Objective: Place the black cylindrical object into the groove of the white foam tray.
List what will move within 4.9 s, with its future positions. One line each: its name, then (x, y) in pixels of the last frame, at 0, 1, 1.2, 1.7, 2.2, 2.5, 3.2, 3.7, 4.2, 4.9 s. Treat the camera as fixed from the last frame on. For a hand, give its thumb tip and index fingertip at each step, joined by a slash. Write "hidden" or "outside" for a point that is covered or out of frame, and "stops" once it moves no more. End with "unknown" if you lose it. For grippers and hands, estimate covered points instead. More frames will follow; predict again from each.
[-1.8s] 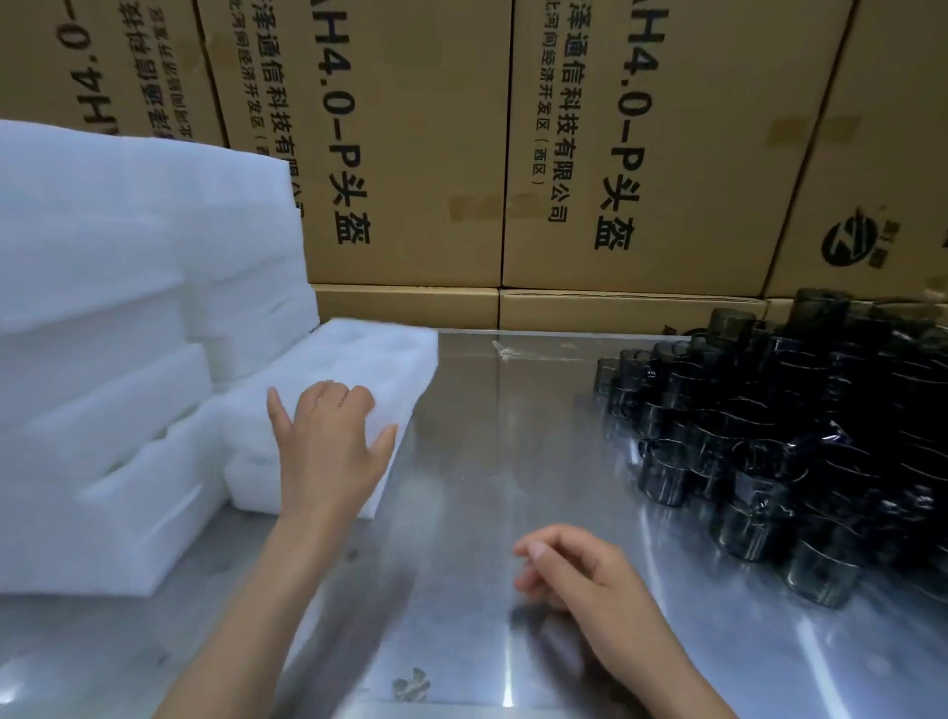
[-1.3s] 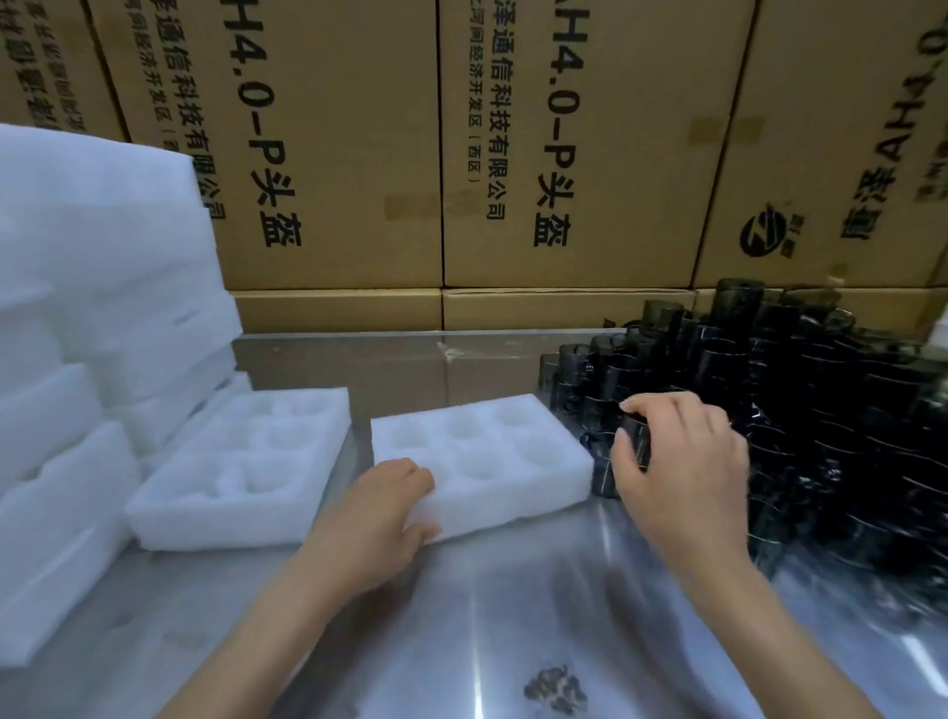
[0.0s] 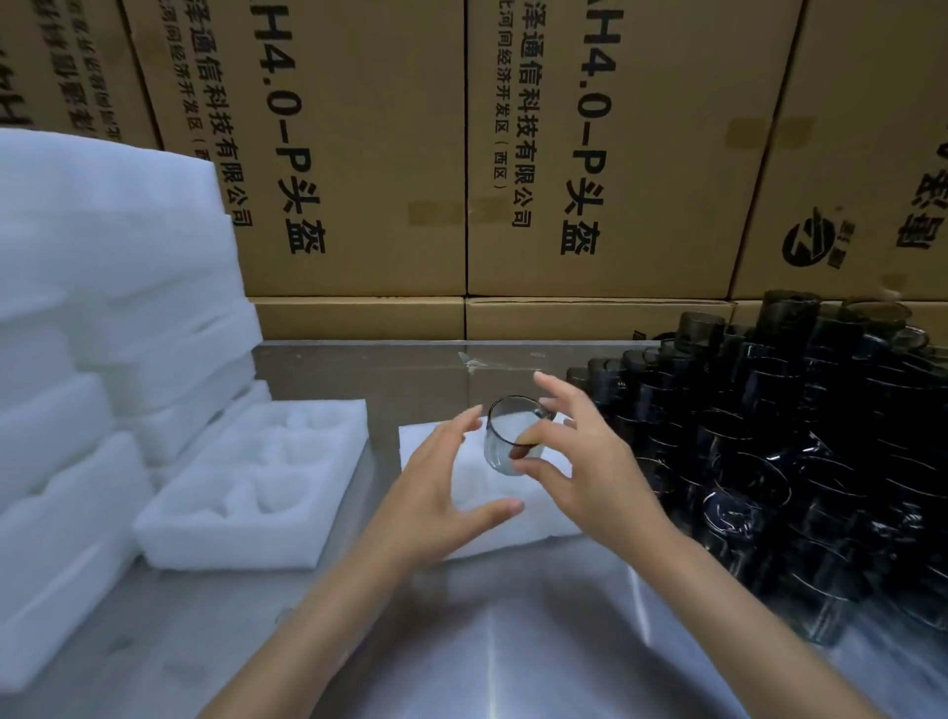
black glass cup: (517, 434) (468, 405) (444, 417) (430, 428) (429, 430) (428, 430) (434, 438) stops
black glass cup: (745, 497) (745, 497) (745, 497) (745, 497) (745, 497) (745, 497) (743, 477) (742, 463) (519, 411) (495, 429)
left hand: (525, 503)/(494, 412) (452, 491)/(419, 413) (440, 497)/(412, 417) (439, 495)/(411, 417) (406, 480)/(422, 414) (399, 481)/(428, 436) (479, 492)/(480, 495) (475, 489)/(475, 492) (468, 432)/(478, 419) (465, 454)/(470, 439)
right hand: (515, 461)/(517, 456) (459, 382)/(480, 379) (425, 400)/(457, 395) (410, 425)/(441, 411) (471, 443)/(438, 407) (469, 455)/(435, 434) (655, 438)/(680, 413) (696, 471)/(727, 419) (497, 419)/(502, 364) (468, 439)/(481, 394)

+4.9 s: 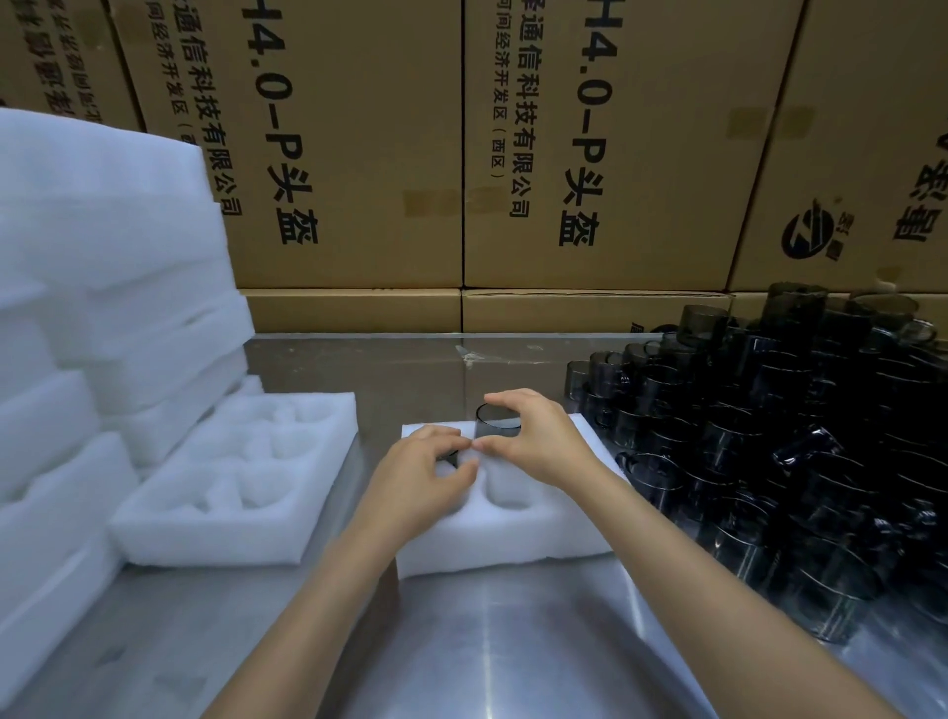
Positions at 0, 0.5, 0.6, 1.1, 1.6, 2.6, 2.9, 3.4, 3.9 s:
black glass cup: hidden hidden hidden hidden hidden (541, 396) (554, 391) (559, 416) (559, 433)
left hand: (468, 451)/(473, 436) (466, 444)/(474, 387) (478, 450)/(490, 390) (466, 469)/(491, 438) (405, 441)/(443, 448) (532, 411)/(532, 404) (534, 414)/(534, 391) (504, 453)/(503, 423) (510, 441)/(511, 397)
right hand: (471, 436)/(484, 389) (548, 434)/(517, 391) (549, 452)/(508, 406) (535, 459)/(498, 437) (695, 425)/(723, 413) (548, 358)/(550, 342) (549, 392)/(562, 357) (547, 421)/(567, 378) (591, 406)/(580, 360)

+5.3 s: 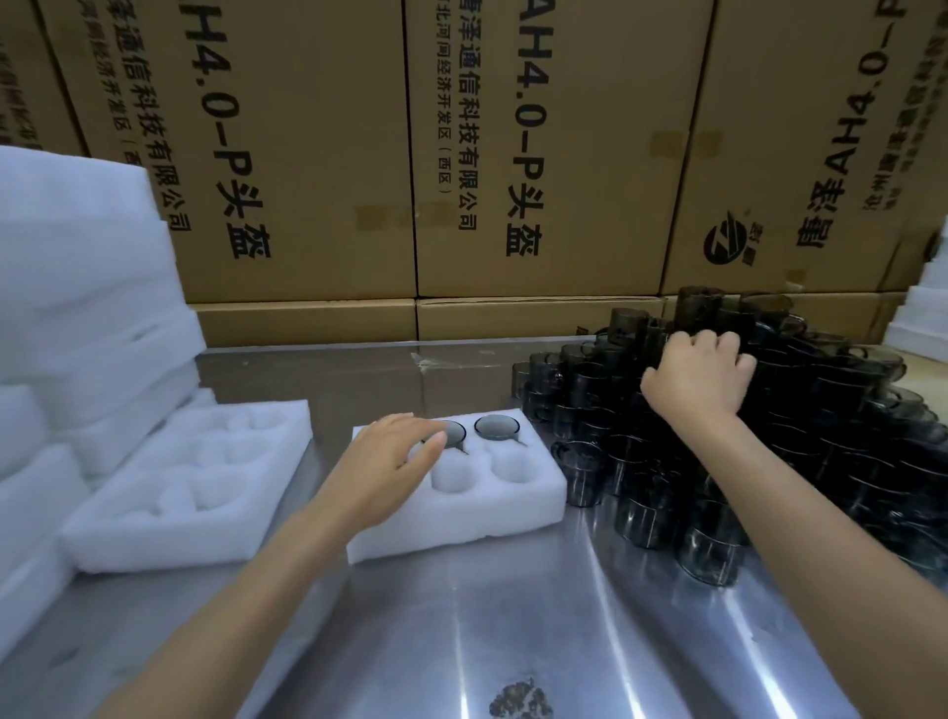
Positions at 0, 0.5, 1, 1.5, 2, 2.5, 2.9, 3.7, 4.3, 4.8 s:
black glass cup: hidden (479, 362) (378, 424) (362, 465) (359, 481) (359, 489) (373, 486) stops
black glass cup: hidden hidden hidden hidden hidden hidden hidden (585, 351) (445, 448) (443, 464)
left hand: (441, 429)/(454, 437) (427, 392)/(428, 354) (404, 458)/(402, 401) (403, 507)/(361, 419) (392, 515)/(365, 433) (385, 550)/(382, 472) (384, 552)/(384, 482) (388, 535)/(389, 469) (458, 494)/(424, 397) (438, 521)/(403, 420)
right hand: (657, 365)/(681, 349) (501, 370)/(496, 364) (359, 446)/(401, 391) (356, 483)/(378, 425) (348, 496)/(372, 430) (390, 520)/(380, 467) (567, 424)/(566, 397) (580, 335)/(607, 357) (408, 437)/(455, 411) (410, 453)/(456, 426)

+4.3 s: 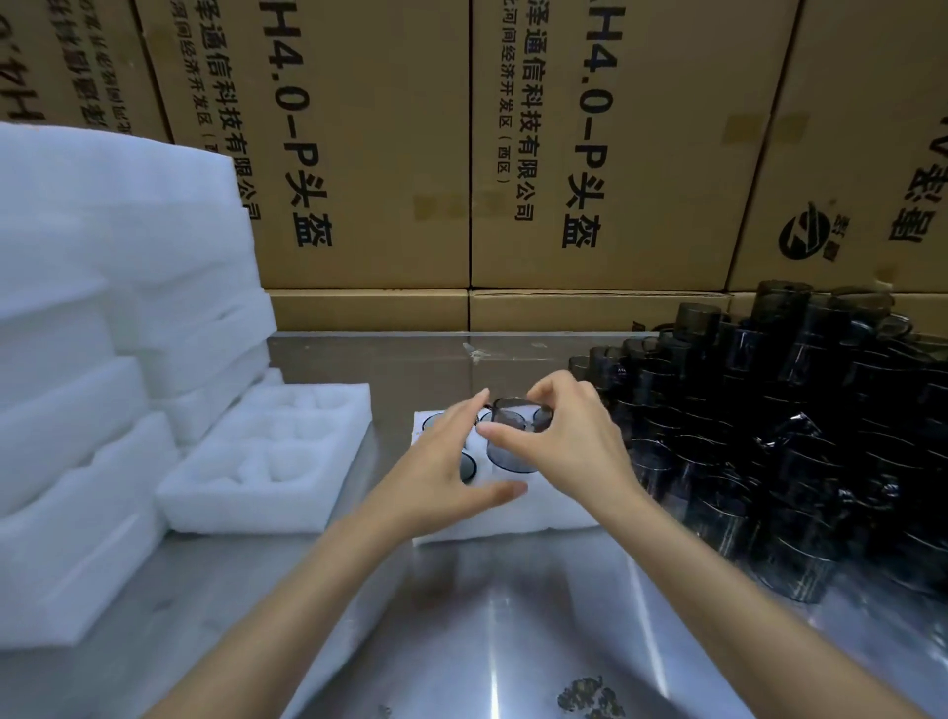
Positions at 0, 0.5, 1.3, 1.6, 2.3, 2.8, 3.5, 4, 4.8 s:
black glass cup: (514, 436) (508, 453) (513, 451) (525, 460) (516, 465) stops
black glass cup: (652, 471) (652, 471) (652, 471) (652, 471) (652, 471) (652, 471) (642, 471) (610, 414) (578, 449)
left hand: (524, 483)/(490, 385) (501, 508)/(467, 406) (500, 506)/(479, 403) (529, 545)/(527, 438) (517, 524)/(536, 443) (507, 522)/(507, 436) (505, 516)/(499, 430) (489, 478)/(493, 432) (499, 492)/(504, 437)
right hand: (477, 423)/(521, 400) (475, 440)/(520, 415) (517, 422)/(526, 384) (553, 485)/(525, 433) (544, 473)/(511, 455) (522, 470)/(507, 435) (634, 462)/(646, 450) (606, 408)/(603, 409) (566, 441)/(564, 437)

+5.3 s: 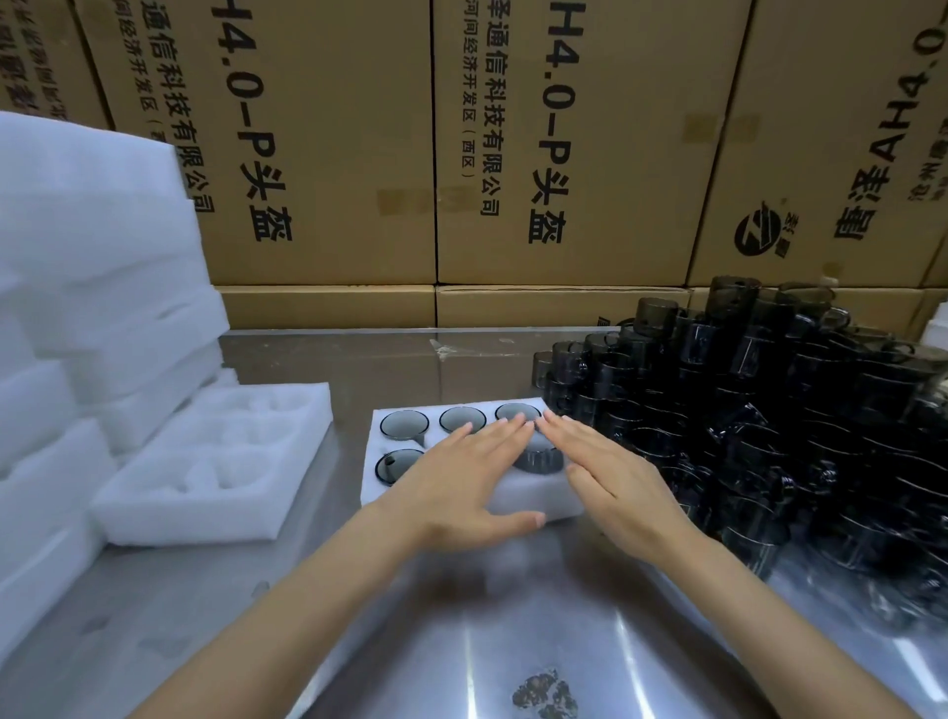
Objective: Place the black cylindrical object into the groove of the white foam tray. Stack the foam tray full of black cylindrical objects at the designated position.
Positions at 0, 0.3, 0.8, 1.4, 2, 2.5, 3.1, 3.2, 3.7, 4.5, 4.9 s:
white foam tray: (471, 465) (471, 465) (471, 465) (449, 417) (407, 346) (387, 330) (385, 326) stops
white foam tray: (222, 461) (222, 461) (222, 461) (222, 461) (222, 461) (222, 461) (222, 461) (222, 461) (222, 461) (240, 437) (357, 445)
black glass cup: (404, 424) (404, 424) (404, 424) (392, 385) (371, 325) (359, 312) stops
black glass cup: (462, 418) (462, 418) (462, 418) (442, 382) (405, 324) (388, 311) stops
black glass cup: (517, 414) (517, 414) (517, 414) (489, 378) (438, 323) (416, 311) stops
black glass cup: (397, 467) (397, 467) (397, 467) (392, 414) (368, 340) (354, 323) (354, 318) (353, 318) (346, 320) stops
black glass cup: hidden hidden hidden (448, 413) (406, 341) (386, 323) (385, 318) stops
black glass cup: (539, 449) (540, 455) (537, 455) (501, 406) (442, 338) (418, 322) (415, 317) stops
left hand: (544, 512)/(536, 413) (539, 528)/(540, 429) (534, 509)/(529, 418) (423, 447)/(388, 397) (387, 369)/(338, 356) (382, 355)/(346, 335) (389, 354)/(357, 329) (388, 355)/(358, 331) (399, 372)/(388, 339) (314, 455)/(280, 420) (443, 471)/(406, 435)
right hand: (570, 459)/(533, 414) (565, 473)/(528, 432) (538, 488)/(530, 426) (505, 450)/(535, 406) (471, 366)/(469, 358) (439, 364)/(438, 338) (435, 362)/(435, 341) (436, 364)/(438, 337) (444, 366)/(439, 366) (494, 472)/(477, 463) (481, 478)/(479, 442)

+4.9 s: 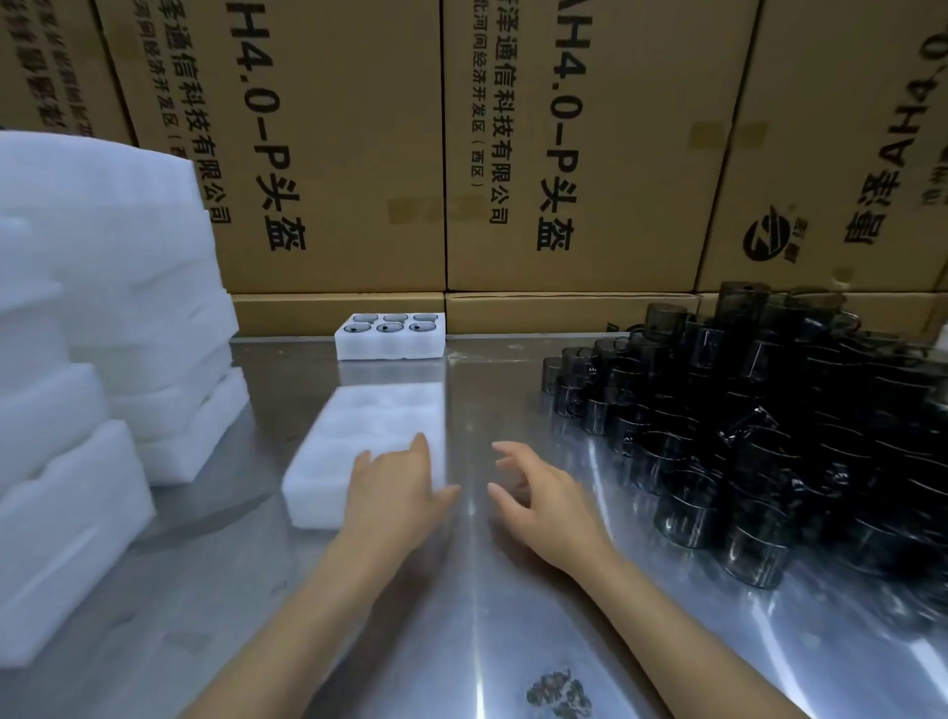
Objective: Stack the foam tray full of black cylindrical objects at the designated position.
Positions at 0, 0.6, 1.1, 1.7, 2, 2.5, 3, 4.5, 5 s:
white foam tray: (370, 449) (487, 480) (508, 471) (499, 474) stops
black glass cup: hidden hidden hidden hidden hidden (694, 341) (489, 389) (424, 402) (431, 415)
left hand: (456, 474)/(419, 438) (433, 527)/(477, 486) (464, 518)/(446, 434) (404, 463)/(411, 431) (407, 464)/(412, 434) (412, 462)/(418, 431) (447, 425)/(429, 371) (417, 402)/(422, 374) (414, 421)/(421, 391)
right hand: (493, 481)/(491, 445) (574, 440)/(570, 416) (596, 433)/(578, 419) (681, 366)/(689, 347) (700, 351)/(714, 323) (694, 327)/(691, 323) (484, 371)/(486, 369) (410, 370)/(426, 390) (411, 389)/(448, 404)

